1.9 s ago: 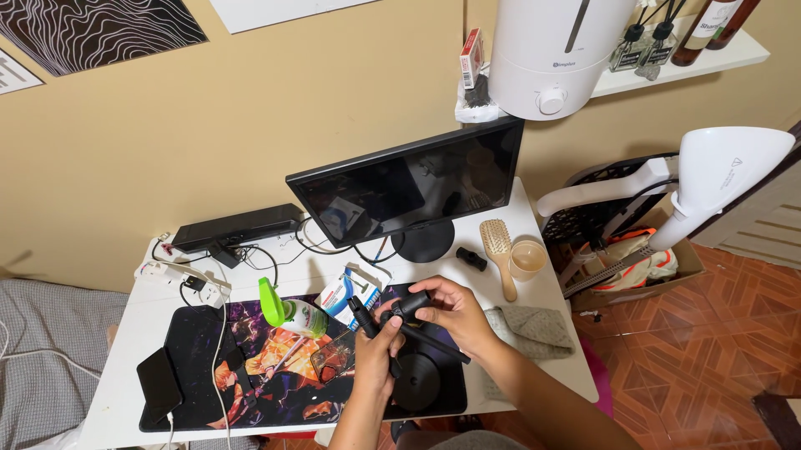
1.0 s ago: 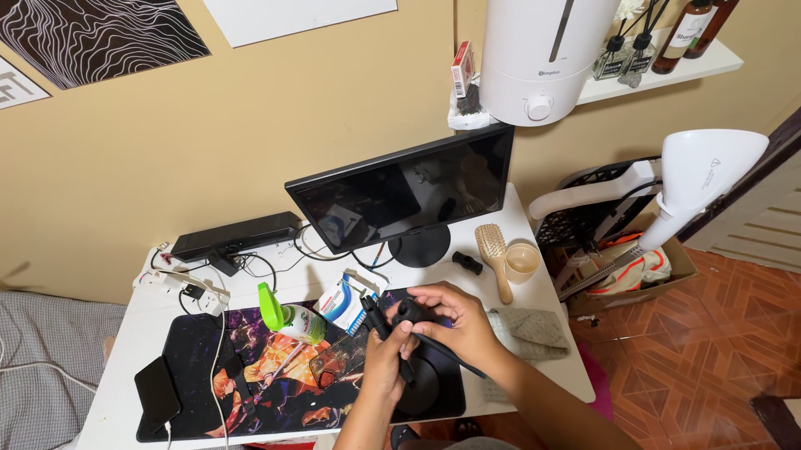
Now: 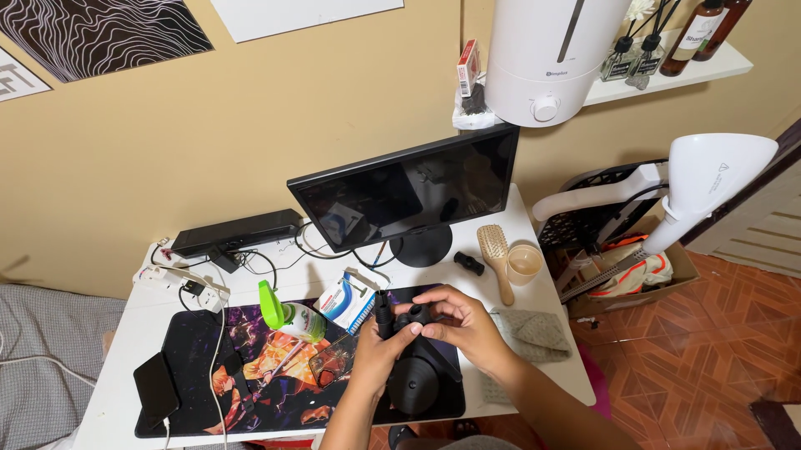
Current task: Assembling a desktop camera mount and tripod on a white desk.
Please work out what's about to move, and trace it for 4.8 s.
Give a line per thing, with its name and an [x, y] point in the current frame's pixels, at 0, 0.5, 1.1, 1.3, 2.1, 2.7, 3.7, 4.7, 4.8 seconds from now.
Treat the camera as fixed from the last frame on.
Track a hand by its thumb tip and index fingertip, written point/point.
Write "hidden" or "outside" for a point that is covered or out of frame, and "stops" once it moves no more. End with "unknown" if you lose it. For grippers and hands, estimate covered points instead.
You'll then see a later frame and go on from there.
black threaded stand tube: [384, 323] [365, 324] [370, 315] [368, 315] [373, 318] [364, 334] [359, 325] [392, 327] [392, 327]
black rod with curved mount arm: [407, 328] [396, 308] [389, 283] [390, 284] [390, 302] [392, 300] [385, 288] [446, 249] [448, 254]
black locking collar sleeve: [422, 314] [441, 318] [421, 338] [424, 333] [428, 331] [449, 330] [414, 347] hidden hidden
left hand: [416, 329]/[415, 314] [360, 297]/[372, 291] [347, 299]/[353, 280] [346, 304]/[357, 286] [363, 307]/[366, 292] [373, 319]/[375, 309] [363, 312]/[354, 297] [397, 327]/[403, 333] [402, 325]/[403, 333]
right hand: [422, 335]/[417, 305] [442, 311]/[427, 298] [408, 350]/[412, 326] [410, 342]/[413, 317] [413, 342]/[407, 319] [433, 336]/[433, 317] [414, 359]/[404, 346] [424, 271]/[423, 272] [426, 275]/[423, 276]

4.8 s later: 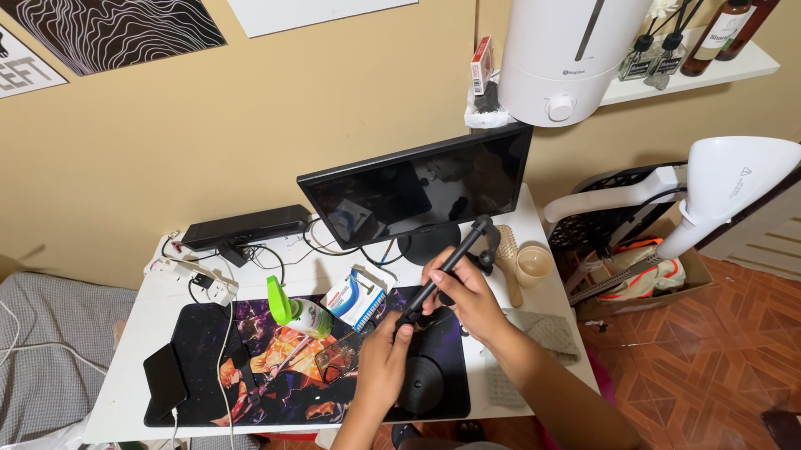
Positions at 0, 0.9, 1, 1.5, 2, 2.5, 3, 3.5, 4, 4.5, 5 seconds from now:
black threaded stand tube: [400, 325] [404, 330] [399, 331] [401, 330] [399, 323] [397, 326] [402, 323] [410, 323] [418, 323] [416, 332] [407, 329]
black rod with curved mount arm: [458, 254] [452, 278] [466, 270] [463, 283] [468, 275] [479, 268] [469, 272] [480, 275] [483, 275] [471, 273] [452, 247]
black locking collar sleeve: hidden [430, 313] [426, 314] [426, 310] [441, 295] [442, 297] [431, 302] [438, 303] [442, 305] [435, 311] [430, 285]
left hand: [410, 324]/[411, 332] [433, 326]/[417, 311] [430, 328]/[415, 310] [424, 327]/[408, 308] [410, 321]/[392, 326] [418, 325]/[389, 332] [419, 318]/[397, 311] [428, 321]/[412, 311] [436, 323]/[411, 316] [440, 343]/[417, 314] [405, 331]/[415, 331]
right hand: [435, 274]/[432, 275] [447, 278]/[429, 285] [458, 274]/[442, 281] [435, 304]/[417, 295] [459, 282]/[436, 283] [458, 284]/[438, 285] [443, 289]/[427, 289] [458, 280]/[421, 289] [462, 270]/[422, 296] [446, 277]/[418, 301] [445, 278]/[423, 262]

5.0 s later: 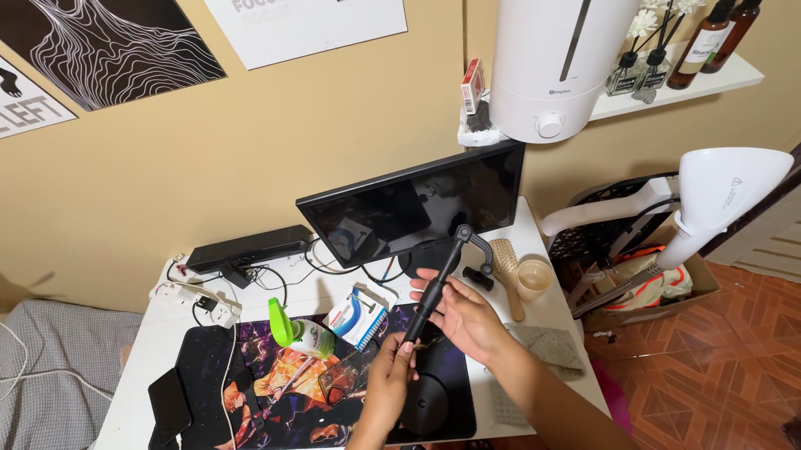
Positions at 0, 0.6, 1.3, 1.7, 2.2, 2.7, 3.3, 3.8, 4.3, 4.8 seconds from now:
black threaded stand tube: [409, 341] [381, 327] [386, 327] [403, 334] [396, 321] [419, 336] [416, 338] [432, 389] [428, 390] hidden
black rod with curved mount arm: [452, 259] [382, 240] [395, 247] [416, 248] [412, 257] [432, 267] [429, 269] [447, 339] [425, 358] hidden
black locking collar sleeve: [431, 296] [382, 280] [391, 286] [409, 294] [404, 289] hidden hidden [438, 367] hidden hidden
left hand: [407, 343]/[417, 343] [387, 334]/[391, 328] [393, 336]/[392, 328] [400, 338]/[408, 334] [396, 325]/[401, 328] [421, 335]/[419, 341] [408, 333]/[419, 356] [394, 389]/[393, 389] [383, 364]/[384, 358] [457, 368]/[450, 369]
right hand: [445, 290]/[424, 274] [460, 310]/[428, 281] [443, 284]/[401, 274] [418, 284]/[388, 268] [423, 291]/[408, 278] [409, 284]/[405, 283] [407, 300]/[396, 289] [428, 348]/[432, 365] [411, 375]/[419, 378] [403, 384]/[411, 390]

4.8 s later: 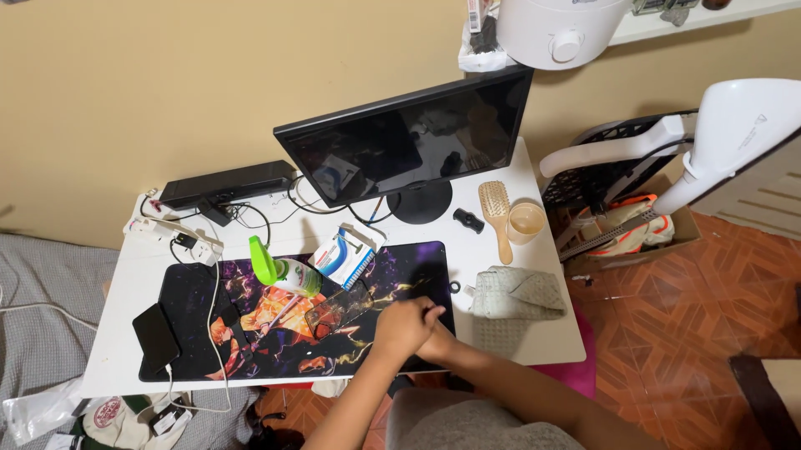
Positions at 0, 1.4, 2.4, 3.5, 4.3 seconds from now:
black threaded stand tube: hidden [421, 306] [439, 256] [520, 360] [483, 250]
black rod with curved mount arm: hidden [462, 245] [498, 183] [491, 293] [576, 174]
round black stand base: hidden [403, 335] [410, 294] [469, 306] [461, 274]
left hand: [438, 312]/[431, 313] [365, 309]/[407, 291] [450, 324]/[426, 281] [471, 337]/[465, 288] [403, 254]/[468, 252]
right hand: [384, 328]/[392, 334] [448, 267]/[436, 273] [500, 194]/[471, 226] [489, 307]/[482, 306] [546, 186]/[531, 225]

